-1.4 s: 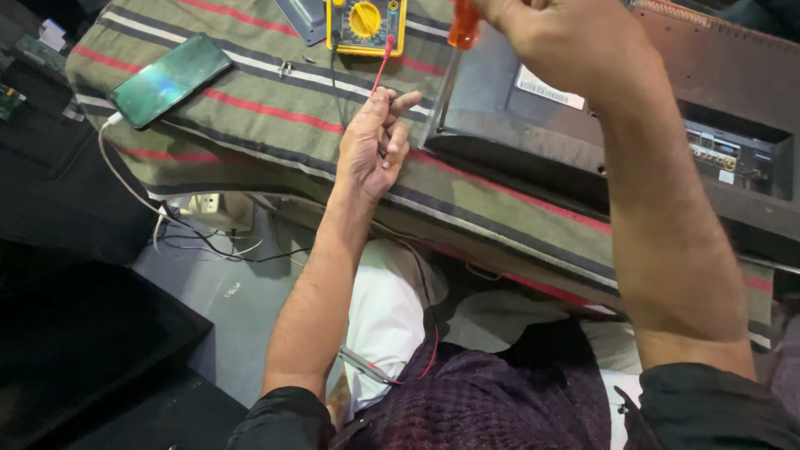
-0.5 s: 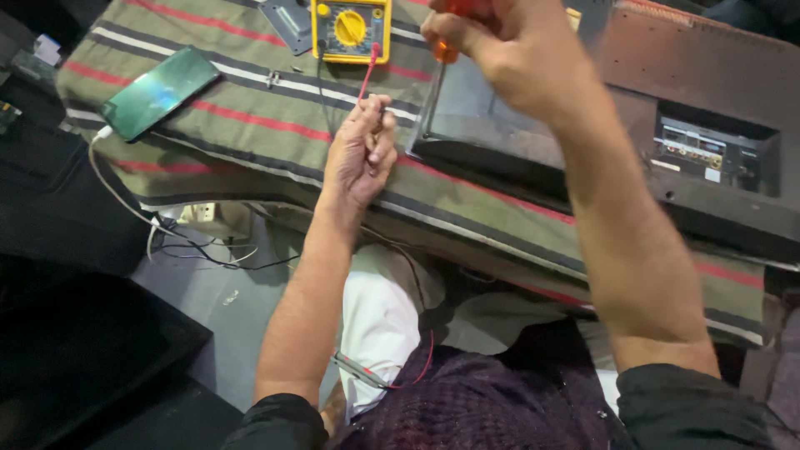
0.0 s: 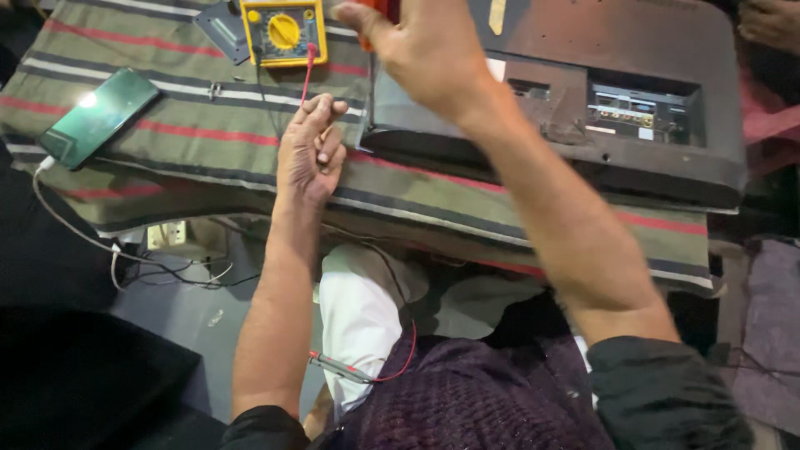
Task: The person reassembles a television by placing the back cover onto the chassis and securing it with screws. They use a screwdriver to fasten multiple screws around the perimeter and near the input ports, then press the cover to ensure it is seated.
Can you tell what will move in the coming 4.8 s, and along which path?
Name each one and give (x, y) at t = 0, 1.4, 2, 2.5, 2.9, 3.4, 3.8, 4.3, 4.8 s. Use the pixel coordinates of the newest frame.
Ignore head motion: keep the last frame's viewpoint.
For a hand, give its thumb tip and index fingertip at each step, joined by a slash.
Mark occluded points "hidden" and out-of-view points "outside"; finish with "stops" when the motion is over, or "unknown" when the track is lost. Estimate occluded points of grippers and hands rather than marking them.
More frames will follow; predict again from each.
orange-handled screwdriver: (369, 44) outside outside outside outside (663, 27) (626, 43) (601, 60) (590, 73)
small dark screw: hidden hidden (453, 89) (502, 99) (533, 113) (575, 150) hidden hidden hidden
left hand: (319, 103)/(325, 99) (360, 96)/(373, 89) (435, 82)/(453, 92) (484, 91)/(502, 104) (525, 99)/(544, 113) (520, 116)/(521, 115) (560, 124)/(552, 118) (564, 126)/(551, 121) (560, 128)/(545, 124)
right hand: (338, 13)/(359, 19) outside outside outside outside (661, 14)/(652, 28) (630, 20)/(614, 31) (580, 63)/(592, 57) (617, 22)/(619, 34)

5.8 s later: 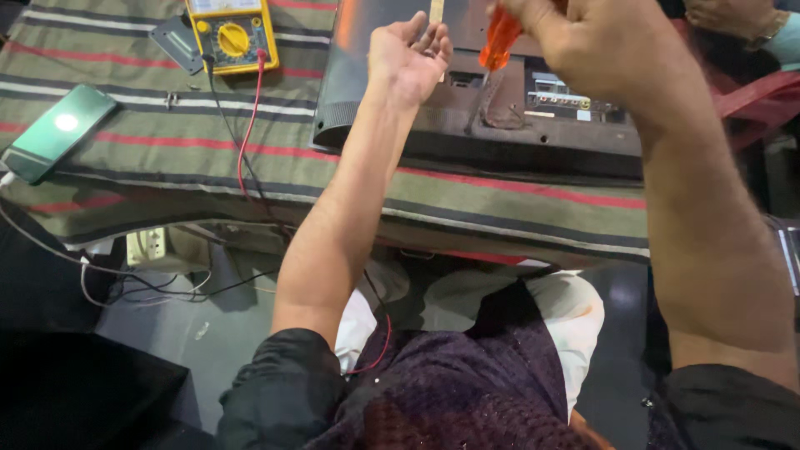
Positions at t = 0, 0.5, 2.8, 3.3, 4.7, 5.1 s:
left hand: (414, 18)/(427, 12) (439, 61)/(443, 21) (422, 26)/(447, 37) (422, 28)/(448, 34) (432, 32)/(452, 35) (433, 30)/(451, 34)

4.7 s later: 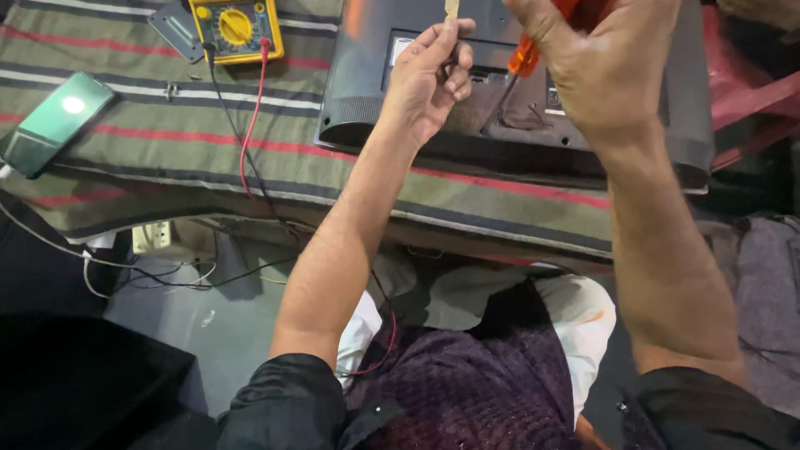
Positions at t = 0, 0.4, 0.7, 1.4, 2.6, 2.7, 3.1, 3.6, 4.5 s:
orange-handled screwdriver: hidden (518, 68) (518, 70) (521, 67) (513, 68) (516, 70) (516, 64) (518, 69) outside
left hand: (447, 23)/(468, 27) (448, 21)/(467, 26) (448, 23)/(468, 28) (447, 23)/(467, 28) (450, 27)/(466, 31) (450, 26)/(466, 34) (458, 29)/(472, 29) (461, 36)/(472, 25) (481, 45)/(494, 45)

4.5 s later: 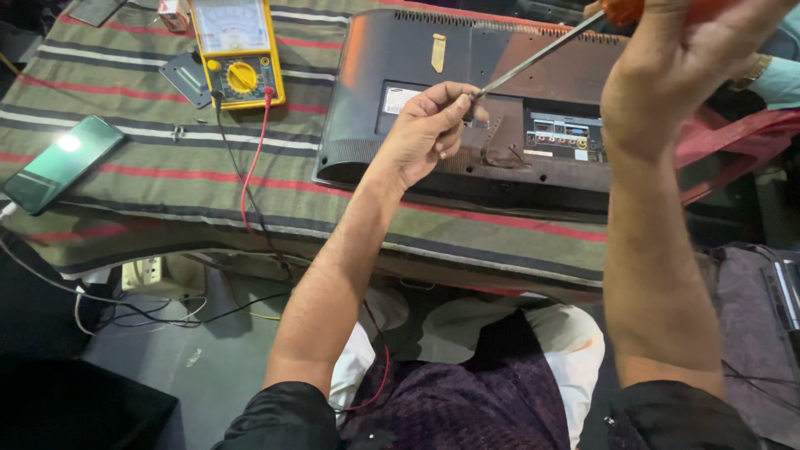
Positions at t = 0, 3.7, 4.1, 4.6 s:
orange-handled screwdriver: (606, 13) (608, 99) (594, 121) (590, 126)
left hand: (464, 97)/(475, 97) (543, 173)/(539, 164) (569, 168)/(549, 163) (568, 169)/(549, 165)
right hand: outside (638, 70)/(632, 76) (623, 81)/(617, 89) (633, 78)/(630, 102)

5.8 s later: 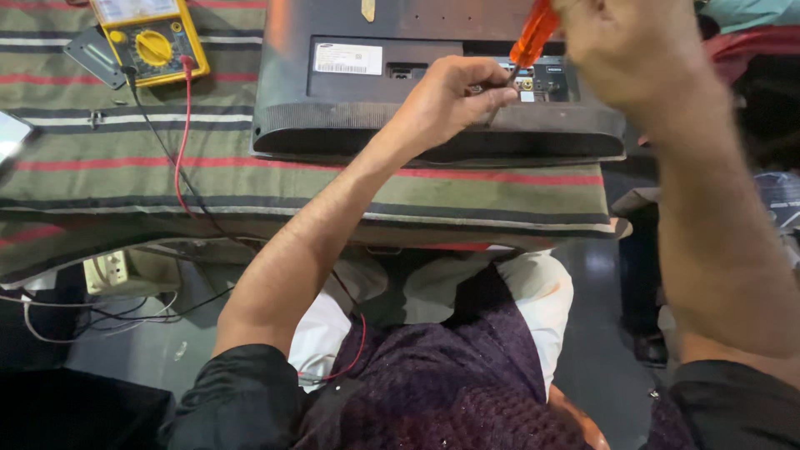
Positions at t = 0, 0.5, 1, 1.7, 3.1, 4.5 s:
left hand: (511, 95)/(508, 96) (511, 112)/(504, 109) (507, 110)/(502, 107) (503, 111)/(503, 102) (473, 52)/(488, 64) (457, 66)/(469, 33)
right hand: outside/(570, 6) (574, 24)/(564, 7) (576, 35)/(579, 18) (572, 31)/(594, 23) outside outside

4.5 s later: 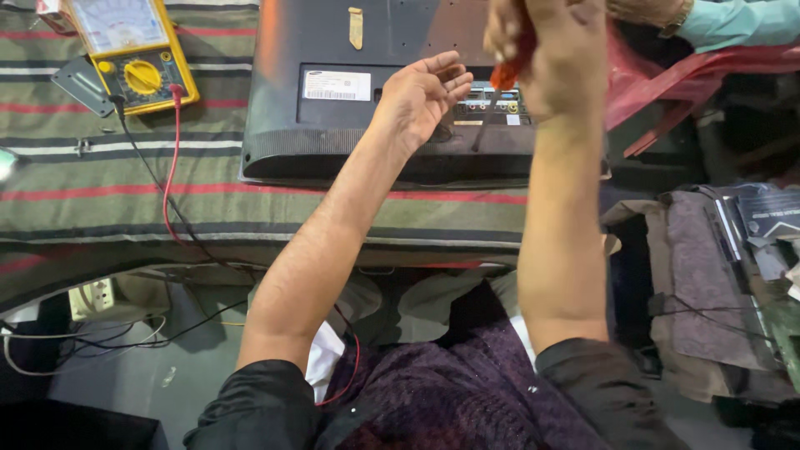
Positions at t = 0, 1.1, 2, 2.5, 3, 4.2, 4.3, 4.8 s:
orange-handled screwdriver: (502, 77) (511, 76) (511, 89) stops
left hand: (444, 90)/(454, 58) (467, 64)/(480, 65) (448, 61)/(457, 50) (452, 64)/(460, 47) (455, 64)/(462, 49) (458, 65)/(464, 56) stops
right hand: outside/(529, 10) outside outside/(545, 35) outside/(534, 41) (588, 1)/(551, 39) (542, 18)/(542, 44) (535, 10)/(545, 36) outside/(548, 45)

